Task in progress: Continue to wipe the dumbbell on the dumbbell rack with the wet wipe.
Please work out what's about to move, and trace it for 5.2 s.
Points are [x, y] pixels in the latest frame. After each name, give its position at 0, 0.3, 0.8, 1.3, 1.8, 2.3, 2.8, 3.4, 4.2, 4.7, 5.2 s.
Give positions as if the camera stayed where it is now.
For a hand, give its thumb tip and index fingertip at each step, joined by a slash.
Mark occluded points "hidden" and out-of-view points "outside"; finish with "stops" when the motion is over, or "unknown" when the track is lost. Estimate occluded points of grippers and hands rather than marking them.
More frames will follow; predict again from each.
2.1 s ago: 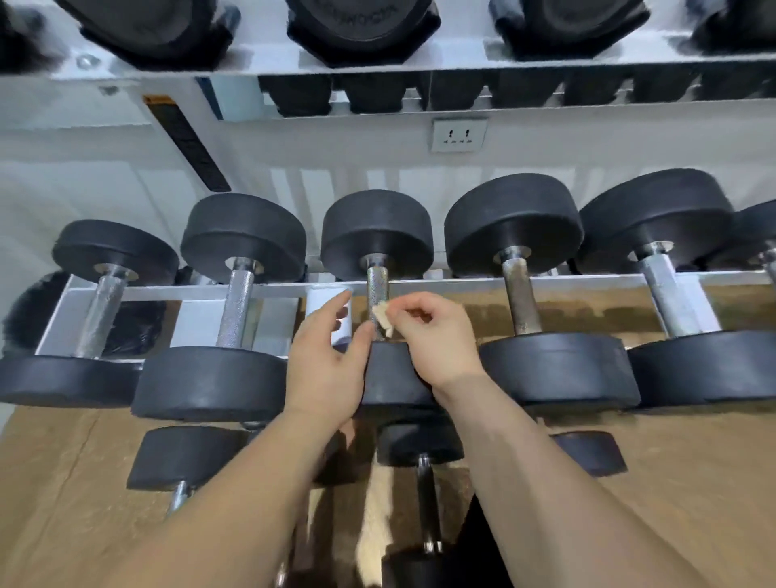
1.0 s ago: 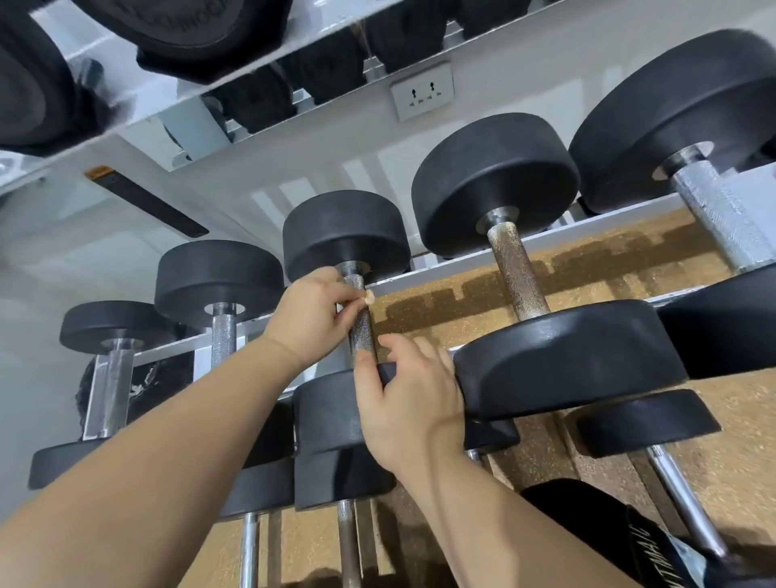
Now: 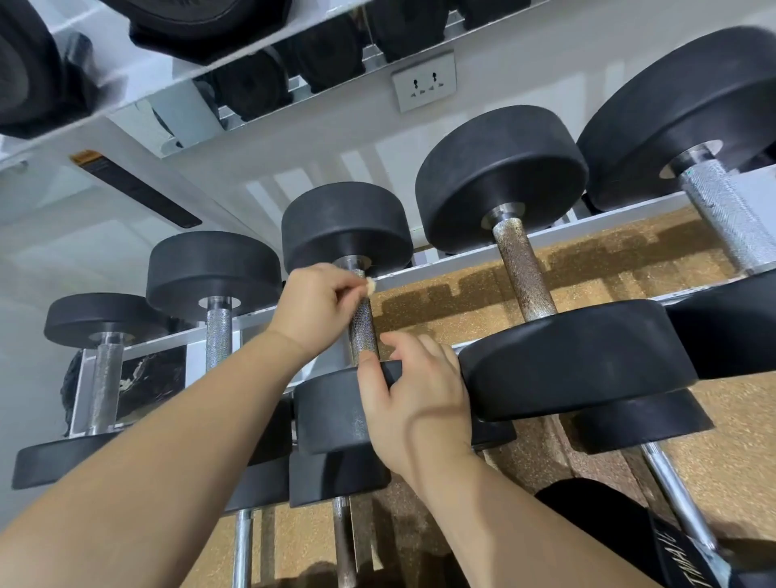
small crumpled wet wipe: [370, 286] [371, 311] [372, 342] [368, 325] [370, 338] [377, 347] [375, 317] [374, 335] [374, 295] [374, 303] [362, 319]
left hand: [361, 291]/[368, 285] [356, 320]/[369, 309] [367, 340]/[368, 342] [351, 327]/[367, 329] [354, 337]/[368, 339] [365, 351]/[376, 344] [369, 312]/[370, 318] [369, 331]/[369, 332] [370, 295]/[370, 302] [366, 302]/[368, 308] [351, 313]/[355, 312]

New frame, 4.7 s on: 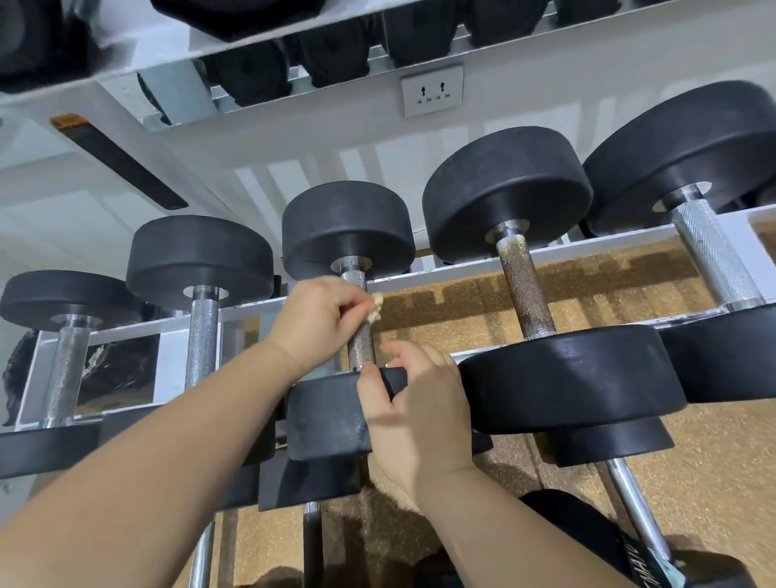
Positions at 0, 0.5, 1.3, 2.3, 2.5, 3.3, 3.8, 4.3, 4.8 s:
small crumpled wet wipe: [375, 307] [360, 322] [354, 313] [355, 341] [344, 315] [30, 284] [164, 332] [192, 331] [180, 333]
left hand: [367, 305]/[367, 311] [350, 315]/[355, 314] [351, 306]/[335, 318] [357, 331]/[337, 335] [339, 300]/[324, 316] [17, 302]/[69, 301] [108, 378]/[134, 397] [118, 385]/[124, 408] [126, 391]/[144, 404]
right hand: [370, 365]/[375, 344] [370, 366]/[372, 348] [371, 363]/[370, 361] [374, 364]/[370, 367] [372, 359]/[368, 358] [6, 308]/[24, 288] [171, 344]/[171, 334] [196, 348]/[188, 330] [181, 329]/[184, 335]

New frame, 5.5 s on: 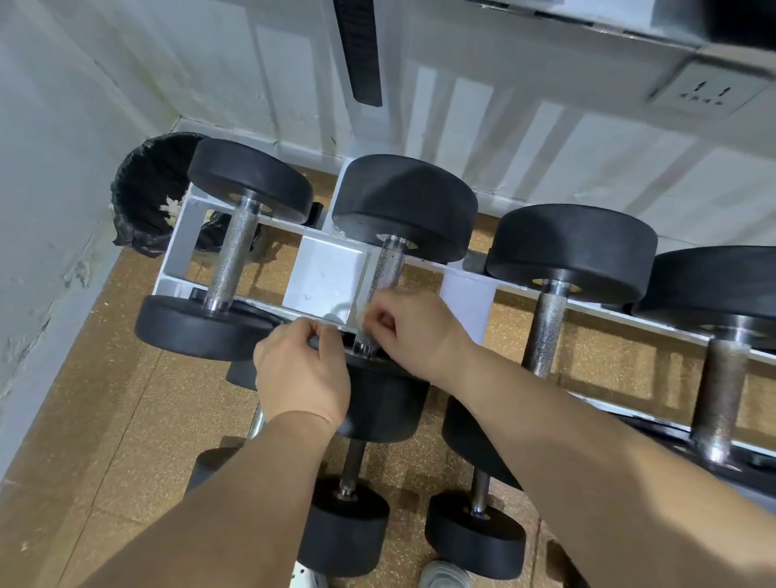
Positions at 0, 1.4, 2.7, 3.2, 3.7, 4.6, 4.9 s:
small crumpled wet wipe: [361, 319] [370, 276] [365, 266] [354, 309] [346, 332] [363, 315] [368, 314]
left hand: [319, 325]/[325, 353] [319, 327]/[331, 345] [309, 338]/[323, 333] [315, 341]/[322, 330] [313, 343]/[324, 333] [305, 338]/[320, 328] [306, 338]/[313, 321]
right hand: [372, 321]/[374, 326] [373, 277]/[372, 275] [369, 264]/[370, 263] [358, 313]/[357, 322] [354, 340]/[354, 345] [375, 318]/[372, 319] [378, 320]/[377, 320]

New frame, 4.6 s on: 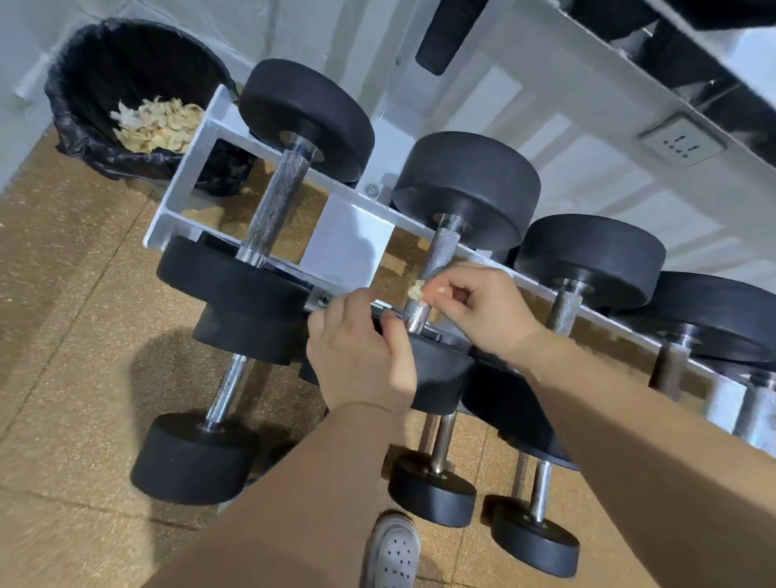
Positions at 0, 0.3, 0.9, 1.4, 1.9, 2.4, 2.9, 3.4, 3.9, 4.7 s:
small crumpled wet wipe: [416, 291] [423, 291] [431, 287] [446, 262] [449, 259] [457, 248] [448, 239] [448, 248] [448, 246] [414, 294]
left hand: [381, 309]/[376, 299] [379, 310]/[370, 291] [425, 280]/[403, 323] [406, 286]/[405, 313] [407, 288]/[402, 313] [401, 293]/[408, 330] [414, 297]/[407, 328] [404, 298]/[414, 330] [402, 296]/[403, 320] [409, 296]/[401, 328]
right hand: [429, 296]/[426, 296] [432, 298]/[432, 298] [432, 285]/[439, 291] [451, 257]/[449, 266] [452, 256]/[447, 268] [457, 250]/[456, 254] [449, 241]/[447, 244] [453, 247]/[449, 249] [451, 253]/[454, 255] [417, 303]/[424, 303]

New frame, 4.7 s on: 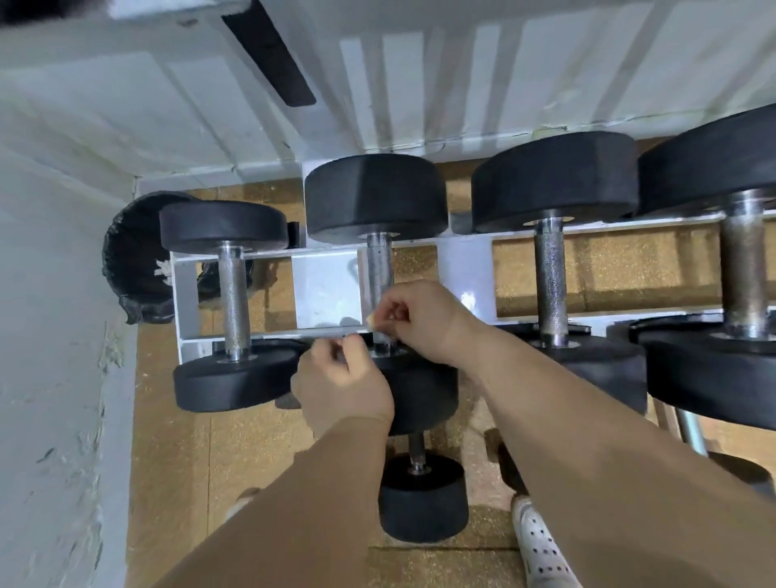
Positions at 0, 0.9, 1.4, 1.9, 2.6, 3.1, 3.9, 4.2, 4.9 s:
small crumpled wet wipe: [371, 321] [241, 365] [222, 294] [214, 305] [217, 332] [215, 342] [211, 335] [212, 323] [210, 319]
left hand: [342, 339]/[353, 367] [157, 380]/[169, 364] [163, 344]/[198, 340] [167, 345]/[202, 346] [175, 346]/[199, 341] [184, 345]/[197, 339] [181, 346]/[197, 338] [176, 346]/[200, 338] [168, 375]/[192, 346]
right hand: [380, 326]/[382, 326] [240, 365]/[252, 371] [222, 298]/[227, 295] [214, 303]/[228, 312] [219, 335]/[227, 342] [216, 345]/[221, 347] [220, 338]/[212, 344] [211, 323]/[213, 325] [212, 312]/[212, 317]

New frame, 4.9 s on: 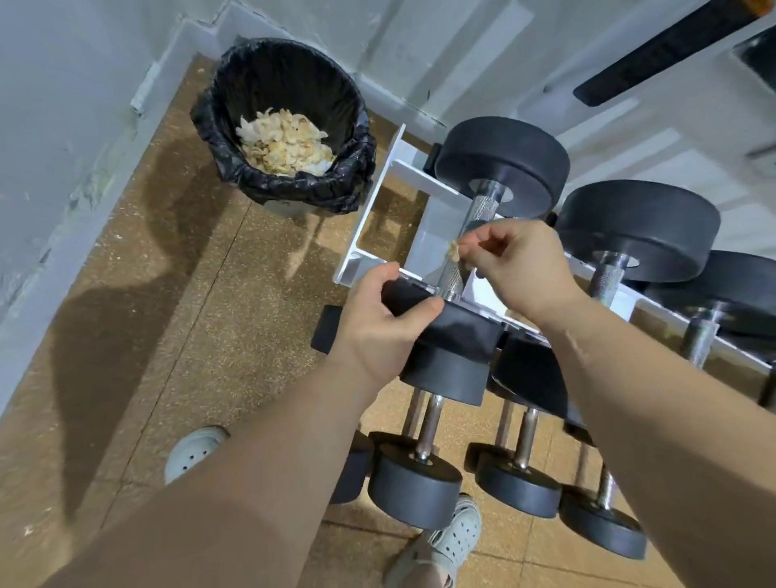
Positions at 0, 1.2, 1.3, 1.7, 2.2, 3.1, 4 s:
small crumpled wet wipe: [455, 251] [443, 256] [436, 281] [435, 278] [445, 264] [466, 248] [477, 235]
left hand: [445, 296]/[406, 265] [436, 299]/[407, 267] [436, 299]/[407, 267] [437, 297]/[407, 268] [439, 294]/[402, 253] [455, 251]/[419, 237] [434, 259]/[425, 250]
right hand: [463, 246]/[462, 251] [453, 260]/[451, 270] [441, 279]/[437, 287] [443, 280]/[438, 288] [457, 256]/[452, 264] [470, 255]/[477, 263] [478, 227]/[491, 233]

